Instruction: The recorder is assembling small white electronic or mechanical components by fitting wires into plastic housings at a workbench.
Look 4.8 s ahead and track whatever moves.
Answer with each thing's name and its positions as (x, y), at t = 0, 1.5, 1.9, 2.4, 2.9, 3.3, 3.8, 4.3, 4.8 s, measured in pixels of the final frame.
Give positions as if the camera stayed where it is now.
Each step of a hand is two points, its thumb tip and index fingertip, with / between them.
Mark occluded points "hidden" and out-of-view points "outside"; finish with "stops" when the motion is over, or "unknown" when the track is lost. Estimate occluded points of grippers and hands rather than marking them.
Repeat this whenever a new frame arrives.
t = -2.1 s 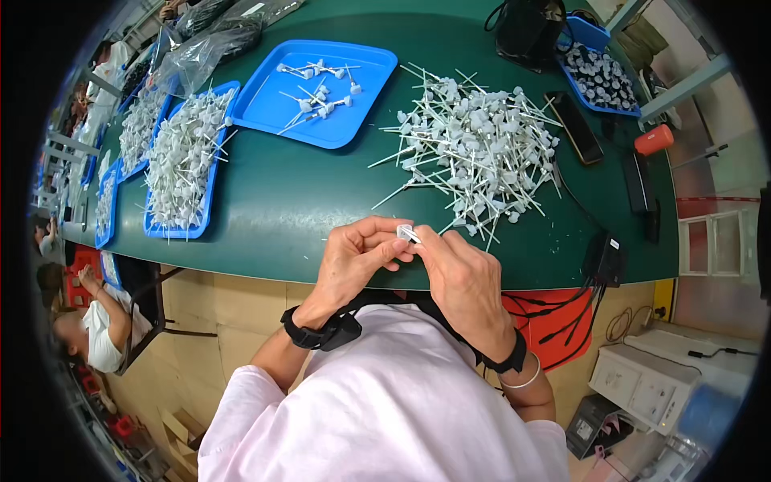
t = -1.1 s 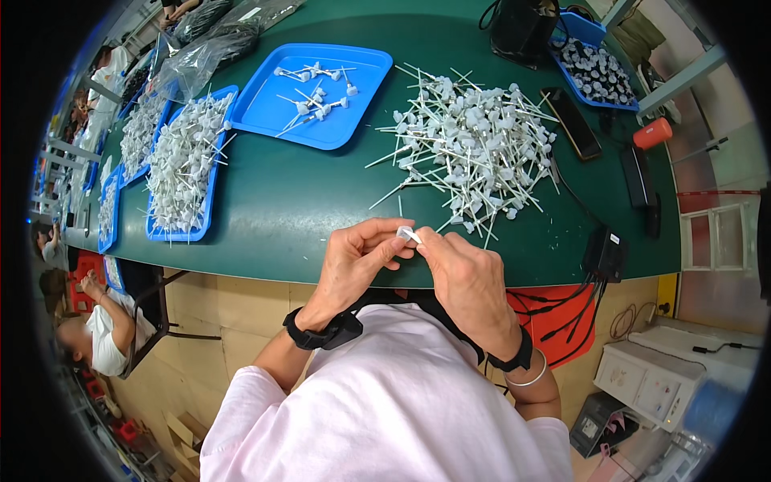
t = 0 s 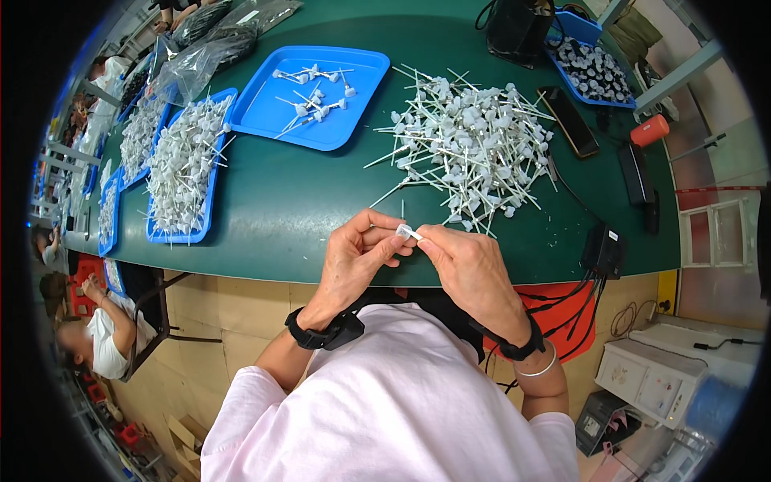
white-tipped tweezers: (418, 236) (417, 243) (414, 252) (424, 236) stops
right hand: (426, 241)/(425, 239) (424, 239)/(410, 255) (422, 239)/(404, 260) (422, 247)/(424, 230) (423, 246)/(425, 230) (427, 245)/(430, 234) (432, 248)/(432, 237) (431, 244)/(435, 228) (426, 245)/(433, 234)

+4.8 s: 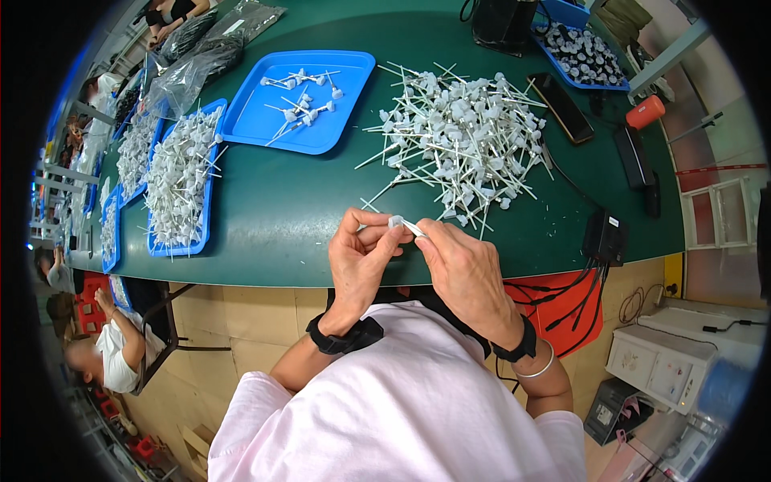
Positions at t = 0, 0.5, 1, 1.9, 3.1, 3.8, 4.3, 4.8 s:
right hand: (421, 242)/(427, 231) (422, 240)/(426, 229) (422, 241)/(426, 230) (425, 233)/(412, 250) (428, 241)/(405, 244) stops

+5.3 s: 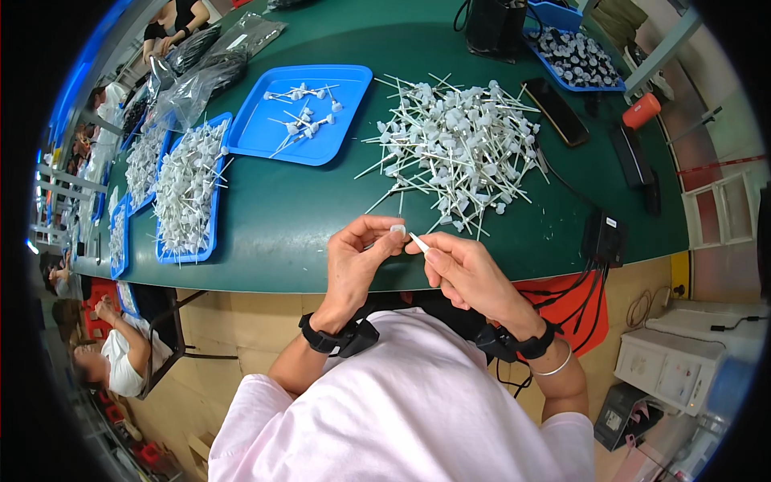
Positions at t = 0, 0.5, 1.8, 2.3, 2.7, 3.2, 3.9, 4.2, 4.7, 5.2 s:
white-tipped tweezers: (423, 246) (418, 262) (420, 241) (420, 242) (420, 243) (420, 243) (421, 244) (422, 246) (427, 239) (430, 228)
white plastic component with stem: (398, 230) (393, 231) (375, 214) (374, 213) (372, 214) (373, 205) hidden hidden hidden hidden
white plastic component with stem: hidden hidden hidden hidden hidden hidden hidden hidden (382, 147) (364, 242)
left hand: (397, 233)/(398, 223) (395, 230)/(396, 225) (372, 216)/(380, 207) (369, 214)/(376, 202) (368, 215)/(374, 203) (370, 213)/(375, 194) (340, 169)/(344, 154) (388, 161)/(388, 156) (382, 159)/(374, 156) (365, 256)/(363, 249)
right hand: (429, 250)/(411, 255) (422, 267)/(406, 269) (422, 249)/(417, 235) (422, 249)/(417, 237) (422, 250)/(417, 237) (422, 250)/(418, 238) (423, 255)/(420, 239) (426, 256)/(422, 240) (429, 249)/(420, 235) (432, 237)/(422, 228)

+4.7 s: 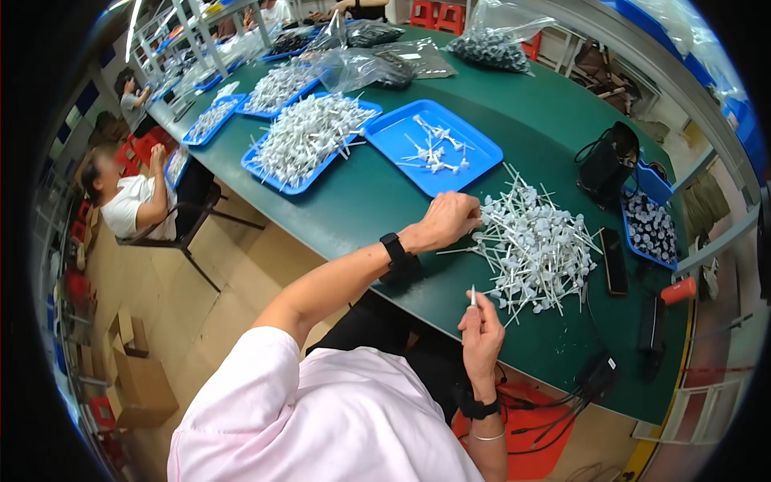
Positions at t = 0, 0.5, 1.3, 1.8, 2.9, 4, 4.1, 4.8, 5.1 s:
white-tipped tweezers: (473, 299) (482, 292) (448, 282) (452, 270) stops
white plastic component with stem: (481, 214) (435, 269) (443, 269) (430, 252) (441, 261) stops
left hand: (476, 223)/(471, 217) (428, 278)/(429, 274) (435, 270)/(446, 267) (425, 256)/(436, 250) (434, 264)/(442, 255) stops
right hand: (472, 307)/(470, 293) (480, 299)/(476, 289) (446, 291)/(451, 278) (448, 281)/(453, 262) stops

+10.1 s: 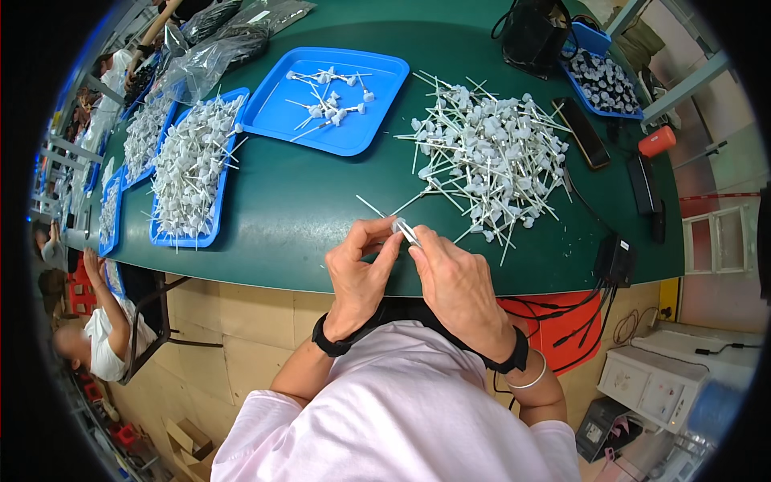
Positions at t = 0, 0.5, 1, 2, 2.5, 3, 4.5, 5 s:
right hand: (414, 251)/(420, 235) (418, 251)/(422, 239) (419, 252)/(420, 241) (423, 247)/(410, 242) (423, 248)/(407, 237) (427, 248)/(406, 257) (423, 256)/(421, 236) (424, 258)/(419, 241)

